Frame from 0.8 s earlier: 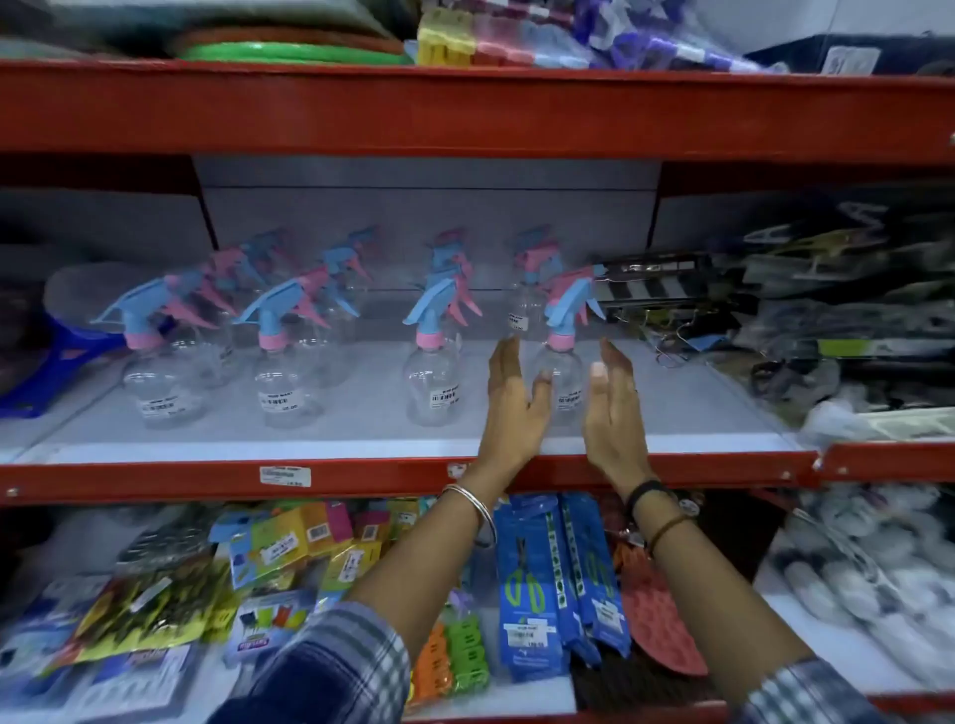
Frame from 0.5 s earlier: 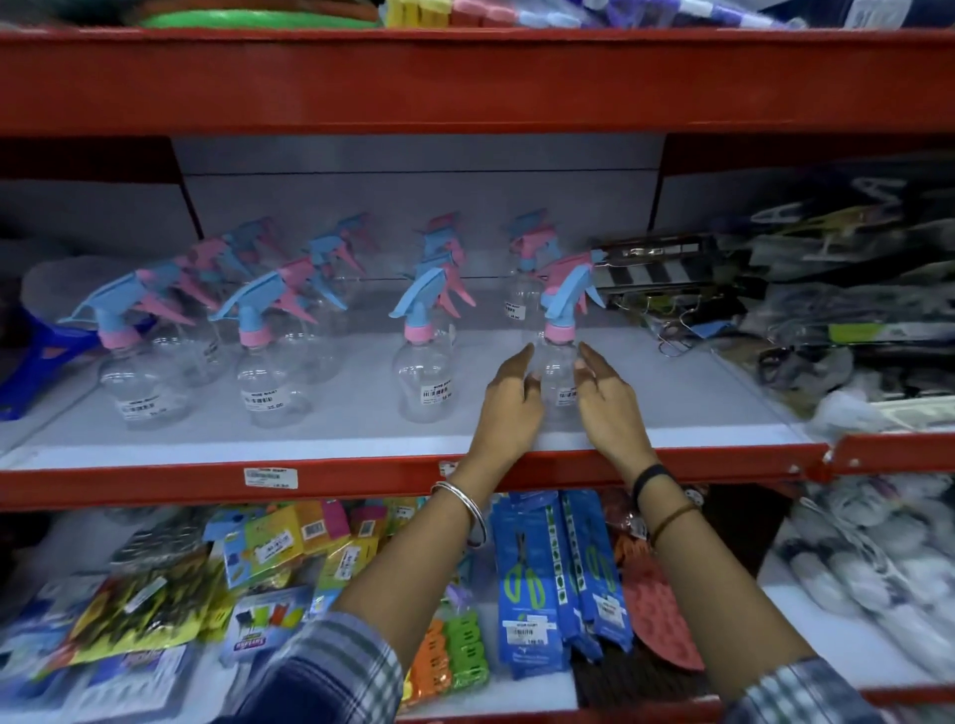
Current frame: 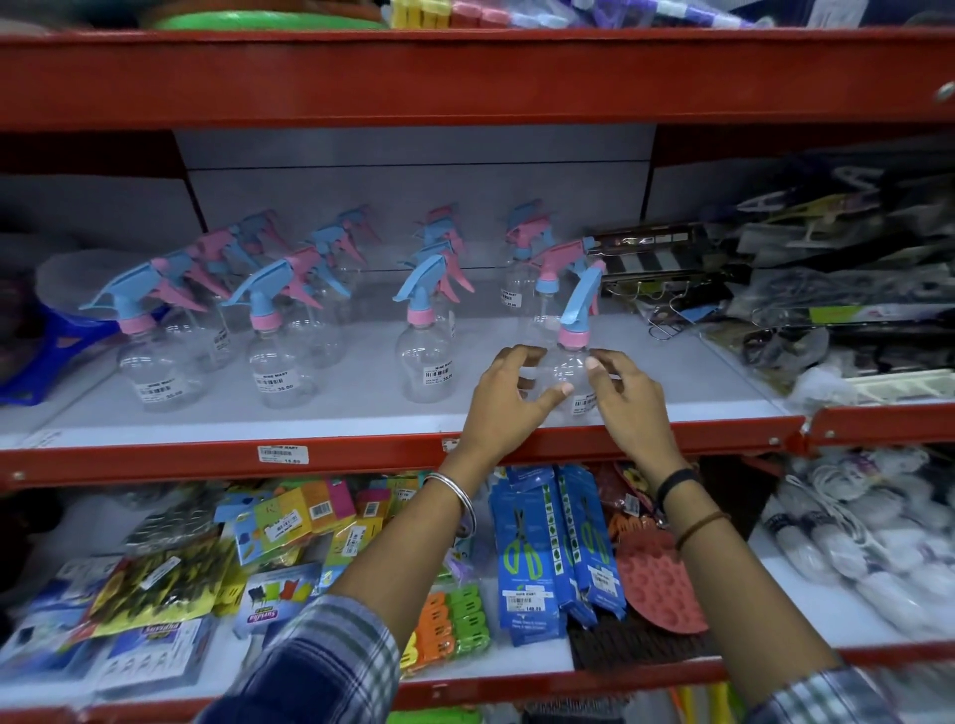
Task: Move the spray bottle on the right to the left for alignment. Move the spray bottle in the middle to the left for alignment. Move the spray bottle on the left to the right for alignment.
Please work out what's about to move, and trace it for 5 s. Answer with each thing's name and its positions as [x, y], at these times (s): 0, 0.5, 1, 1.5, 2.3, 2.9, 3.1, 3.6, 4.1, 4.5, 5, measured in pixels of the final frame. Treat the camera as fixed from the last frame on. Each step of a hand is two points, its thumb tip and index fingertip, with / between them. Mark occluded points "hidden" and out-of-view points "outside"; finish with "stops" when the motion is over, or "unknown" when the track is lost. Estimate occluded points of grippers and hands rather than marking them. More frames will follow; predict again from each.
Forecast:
clear spray bottle with blue and pink trigger: [424, 334] [424, 334] [423, 332] [422, 357] stops
clear spray bottle with blue and pink trigger: [272, 337] [272, 337] [272, 337] [272, 337] [272, 337] [259, 356] [259, 365] stops
clear spray bottle with blue and pink trigger: [146, 339] [146, 339] [146, 339] [146, 339] [146, 339] [146, 339] [146, 339] [146, 339] [148, 344] [122, 368] [95, 378]
left hand: [574, 383]/[548, 353] [527, 372]/[502, 356] [408, 345]/[400, 327] [405, 371]/[399, 352] [247, 343]/[238, 336] [243, 374]/[249, 346] [240, 386]/[246, 358] [97, 356]/[95, 350] [113, 360]/[122, 342] [82, 384]/[102, 361] [38, 403]/[66, 374]
right hand: [590, 359]/[584, 354] [599, 383]/[596, 364] [436, 342]/[455, 322] [427, 366]/[440, 348] [281, 356]/[308, 331] [258, 366]/[281, 350] [259, 375]/[282, 360] [113, 379]/[122, 354] [134, 348]/[167, 344] [95, 374]/[141, 370] [89, 378]/[129, 375]

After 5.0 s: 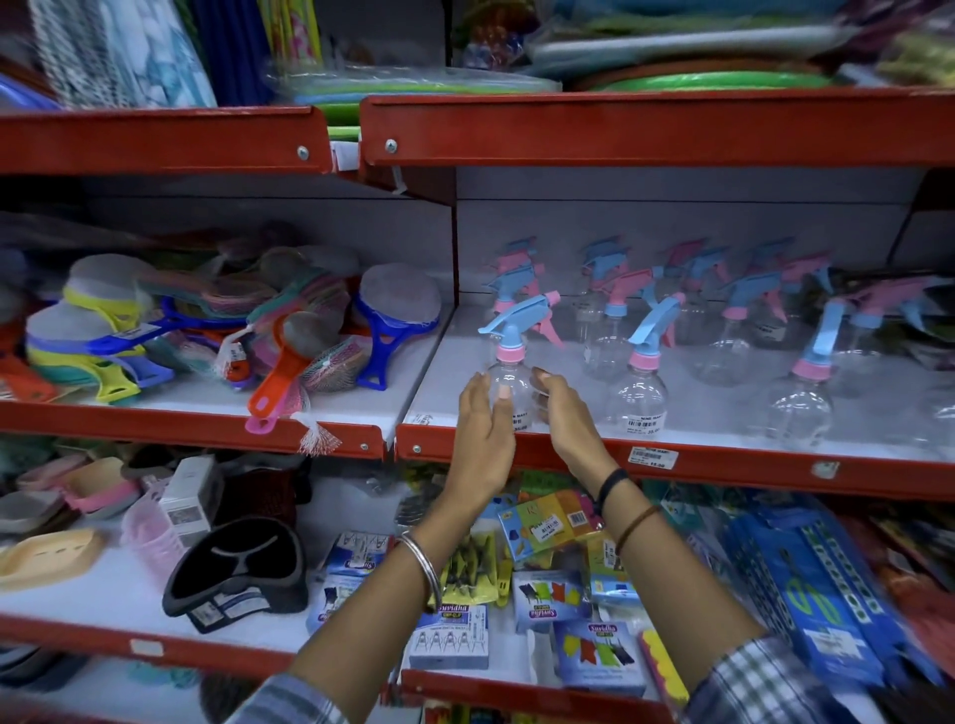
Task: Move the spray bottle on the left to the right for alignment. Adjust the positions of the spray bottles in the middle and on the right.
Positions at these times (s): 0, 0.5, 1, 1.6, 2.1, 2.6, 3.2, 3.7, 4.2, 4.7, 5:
left hand: [509, 385]/[490, 364] [493, 378]/[478, 361] [634, 406]/[612, 372] [619, 367]/[614, 365] [660, 383]/[625, 361] [821, 400]/[790, 381] [830, 375]/[771, 373] [874, 403]/[821, 377] outside outside outside
right hand: [540, 368]/[519, 369] [535, 375]/[517, 374] [702, 362]/[679, 351] [694, 372]/[655, 388] [748, 380]/[703, 392] [878, 376]/[823, 375] [905, 390]/[828, 416] outside/[929, 397] outside outside outside

